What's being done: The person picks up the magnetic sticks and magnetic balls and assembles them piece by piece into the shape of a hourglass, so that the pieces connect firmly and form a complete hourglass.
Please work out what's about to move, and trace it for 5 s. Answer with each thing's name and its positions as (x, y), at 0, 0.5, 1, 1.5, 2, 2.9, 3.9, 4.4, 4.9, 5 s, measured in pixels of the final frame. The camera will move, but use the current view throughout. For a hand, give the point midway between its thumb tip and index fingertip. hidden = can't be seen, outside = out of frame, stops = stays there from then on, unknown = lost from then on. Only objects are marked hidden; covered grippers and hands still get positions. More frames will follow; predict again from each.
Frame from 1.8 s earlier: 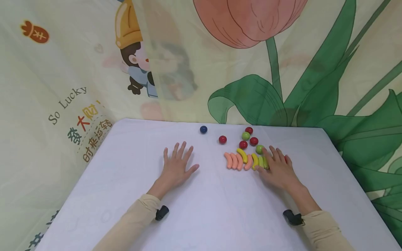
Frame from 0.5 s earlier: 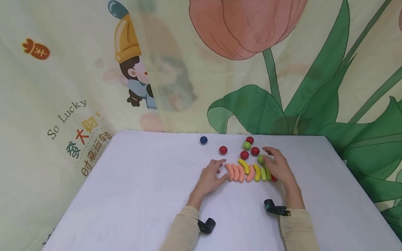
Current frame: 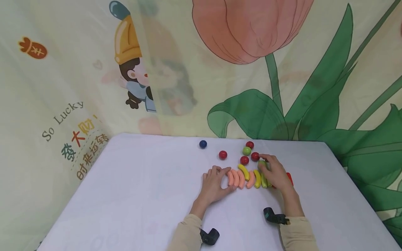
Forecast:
pink curved magnetic stick: (231, 178) (231, 178) (229, 177) (225, 176) (222, 176) (216, 172) (210, 176) (209, 178) (208, 181) (207, 181)
green magnetic ball: (262, 165) (262, 164) (263, 163) (262, 164) (262, 164) (262, 164) (257, 162) (252, 162) (246, 163) (244, 163)
left hand: (233, 178) (230, 177) (231, 177) (226, 175) (225, 175) (217, 169) (211, 171) (209, 174) stops
right hand: (259, 161) (259, 160) (260, 161) (260, 162) (260, 162) (260, 162) (255, 160) (249, 160) (243, 160) (242, 161)

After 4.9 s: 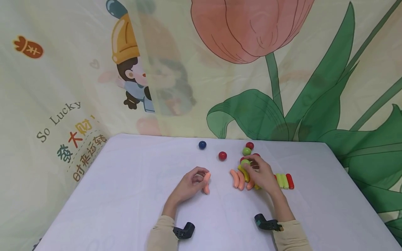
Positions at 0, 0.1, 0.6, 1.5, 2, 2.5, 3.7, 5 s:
pink curved magnetic stick: (207, 183) (206, 183) (206, 185) (205, 189) (206, 192) (205, 193) (200, 196) (197, 190)
green magnetic ball: (246, 165) (244, 165) (236, 166) (225, 170) (220, 173) (216, 177) (208, 181) (202, 174)
right hand: (243, 162) (241, 162) (234, 164) (224, 169) (218, 173) (213, 177) (215, 177) (231, 171)

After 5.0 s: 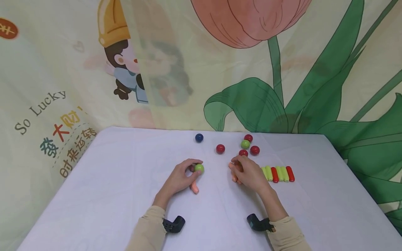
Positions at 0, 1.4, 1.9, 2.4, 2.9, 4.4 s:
pink curved magnetic stick: (234, 174) (233, 171) (233, 170) (231, 168) (228, 169) (212, 168)
right hand: (230, 166) (230, 168) (228, 167) (226, 166) (222, 168) (206, 169)

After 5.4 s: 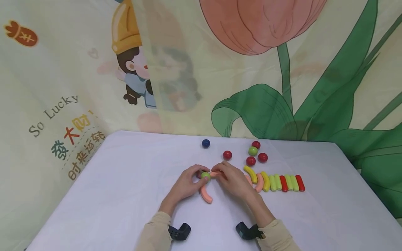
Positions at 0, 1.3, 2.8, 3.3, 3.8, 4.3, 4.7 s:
right hand: (212, 176) (230, 163) (248, 158) stops

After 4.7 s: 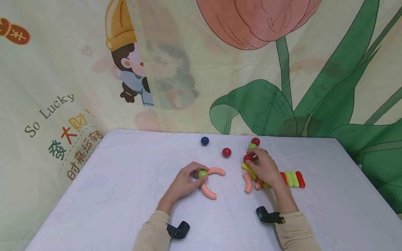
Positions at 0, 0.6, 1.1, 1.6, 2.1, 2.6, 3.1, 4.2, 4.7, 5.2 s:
green magnetic ball: (203, 174) (201, 173) (201, 172) (201, 172) (200, 172) (201, 172) (200, 173) (201, 173) (201, 175) (199, 185)
pink curved magnetic stick: (217, 170) (215, 169) (214, 168) (214, 168) (213, 167) (213, 167) (213, 167) (213, 168) (213, 168) (208, 172)
red magnetic ball: (248, 159) (246, 157) (243, 160) (237, 163) (232, 165) (230, 168) (227, 171) (225, 170) (225, 169) (220, 172)
right hand: (246, 158) (244, 157) (241, 160) (234, 164) (229, 167) (227, 169) (225, 172) (224, 172) (223, 171) (218, 174)

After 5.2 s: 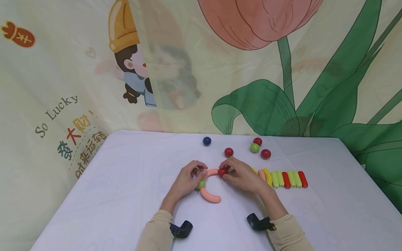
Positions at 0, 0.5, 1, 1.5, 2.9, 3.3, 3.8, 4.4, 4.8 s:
yellow curved magnetic stick: hidden (252, 171) (252, 171) hidden (247, 168) (247, 168) (247, 167) (247, 165) (245, 163)
right hand: (221, 174) (217, 175) (218, 173) (222, 166) (245, 166) (245, 167) (245, 167) (245, 166) (242, 164)

